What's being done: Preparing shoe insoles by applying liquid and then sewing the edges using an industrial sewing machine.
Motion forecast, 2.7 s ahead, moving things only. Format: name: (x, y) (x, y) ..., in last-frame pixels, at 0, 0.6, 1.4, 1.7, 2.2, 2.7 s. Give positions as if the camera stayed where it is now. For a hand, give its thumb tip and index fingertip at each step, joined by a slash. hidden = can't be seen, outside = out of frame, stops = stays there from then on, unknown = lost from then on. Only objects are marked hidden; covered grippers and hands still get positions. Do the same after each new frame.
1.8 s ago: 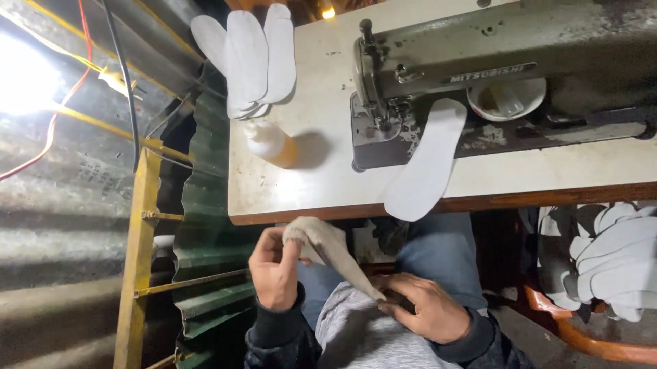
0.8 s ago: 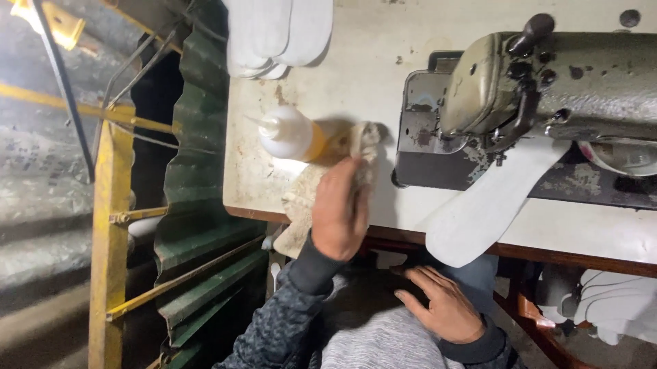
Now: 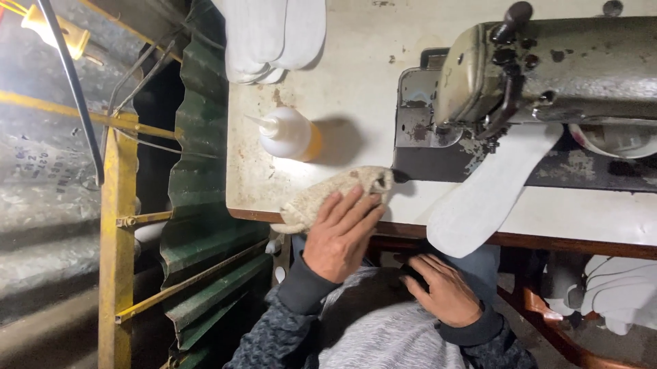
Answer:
beige cloth rag: (331, 197) (259, 209) (437, 302) (581, 357) outside outside
left hand: (371, 226)/(383, 204) (277, 221)/(279, 207) (408, 291)/(391, 282) (412, 278)/(404, 282) (405, 254)/(409, 251) (429, 239)/(464, 223)
right hand: (405, 277)/(411, 274) (413, 279)/(404, 258) (427, 306)/(419, 281) (590, 366)/(555, 338) outside (634, 338)/outside

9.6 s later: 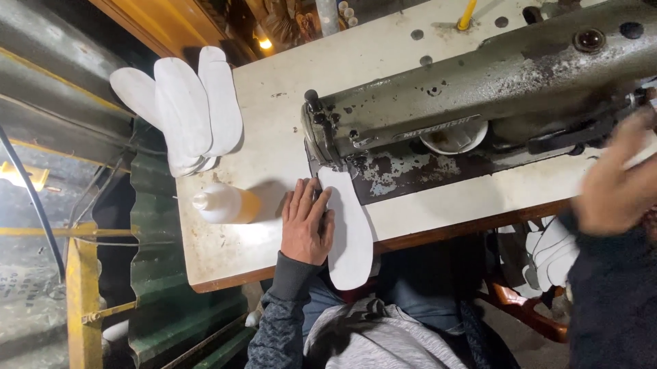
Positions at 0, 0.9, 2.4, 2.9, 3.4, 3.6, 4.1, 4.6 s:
white shoe insole: (347, 228) (337, 209) (337, 201) (335, 192) (335, 182) stops
left hand: (330, 211)/(330, 189) (246, 252)/(226, 247) (336, 246)/(327, 228) (340, 233)/(332, 213) (339, 220)/(330, 201) (338, 214)/(330, 194) (339, 213)/(330, 180) (340, 207)/(328, 175)
right hand: (595, 148)/(620, 109) (360, 247)/(347, 228) (348, 238)/(340, 208) (360, 224)/(350, 205) (352, 226)/(350, 201) (351, 227)/(351, 198) (350, 228)/(351, 194) (345, 232)/(350, 195)

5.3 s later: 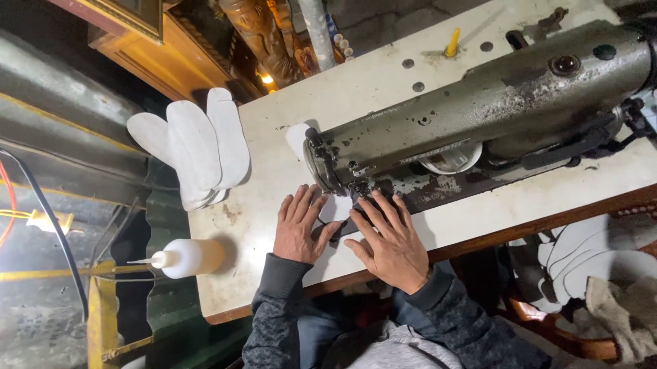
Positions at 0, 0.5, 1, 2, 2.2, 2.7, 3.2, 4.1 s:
white shoe insole: (324, 195) (309, 171) (303, 170) (294, 192) (295, 204) (298, 219) (320, 222) (330, 235)
left hand: (342, 224)/(328, 195) (341, 218)/(325, 191) (342, 218)/(327, 193) (340, 221)/(321, 198) (340, 221)/(320, 201) (337, 225)/(320, 206) (347, 256)/(332, 226) (337, 290)/(341, 264)

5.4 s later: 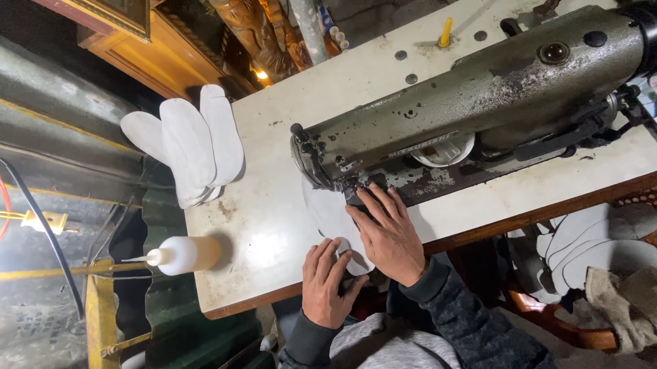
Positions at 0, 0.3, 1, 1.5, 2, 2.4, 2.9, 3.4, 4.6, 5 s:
white shoe insole: (335, 223) (334, 220) (333, 217) (331, 211) (332, 207) (330, 205) (331, 203) (329, 200) stops
left hand: (366, 278)/(352, 252) (365, 272)/(352, 248) (364, 264)/(349, 242) (360, 257)/(346, 236) (354, 252)/(340, 227) (351, 249)/(336, 223) (347, 243)/(333, 216) (342, 235)/(330, 208) (330, 218)/(325, 193) (330, 217)/(324, 191)
right hand: (360, 225)/(347, 207) (361, 225)/(348, 208) (364, 225)/(349, 207) (360, 227)/(349, 207) (361, 226)/(349, 207) (359, 228)/(348, 208) (355, 226)/(350, 212) (355, 229)/(351, 218) (349, 230)/(348, 211) (347, 230)/(347, 207)

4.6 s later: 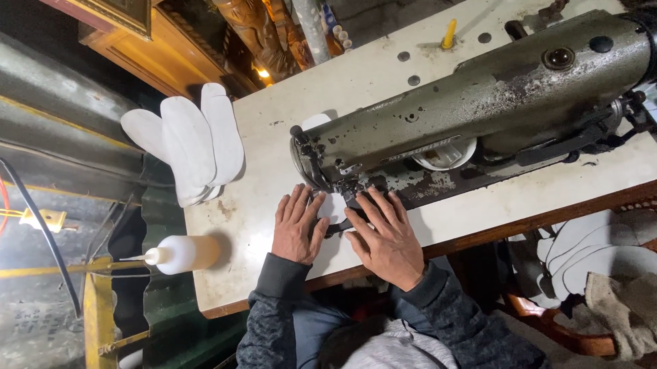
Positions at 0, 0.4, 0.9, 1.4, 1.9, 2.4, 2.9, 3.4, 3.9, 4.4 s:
white shoe insole: (330, 199) (329, 199) (327, 197) (304, 163) (299, 161) (294, 170) (287, 189) (286, 213) (299, 226) (310, 236)
left hand: (328, 220)/(324, 195) (329, 220)/(323, 193) (329, 215)/(323, 191) (329, 211)/(321, 186) (328, 208)/(321, 184) (331, 212)/(321, 189) (329, 219)/(320, 200) (332, 222)/(321, 203) (333, 242)/(316, 217) (315, 280)/(294, 258)
right hand: (347, 233)/(346, 213) (345, 233)/(346, 210) (341, 236)/(345, 206) (336, 232)/(343, 203) (333, 232)/(340, 201) (336, 231)/(342, 200) (337, 231)/(345, 202) (338, 230)/(347, 202) (340, 230)/(347, 203) (344, 231)/(347, 202)

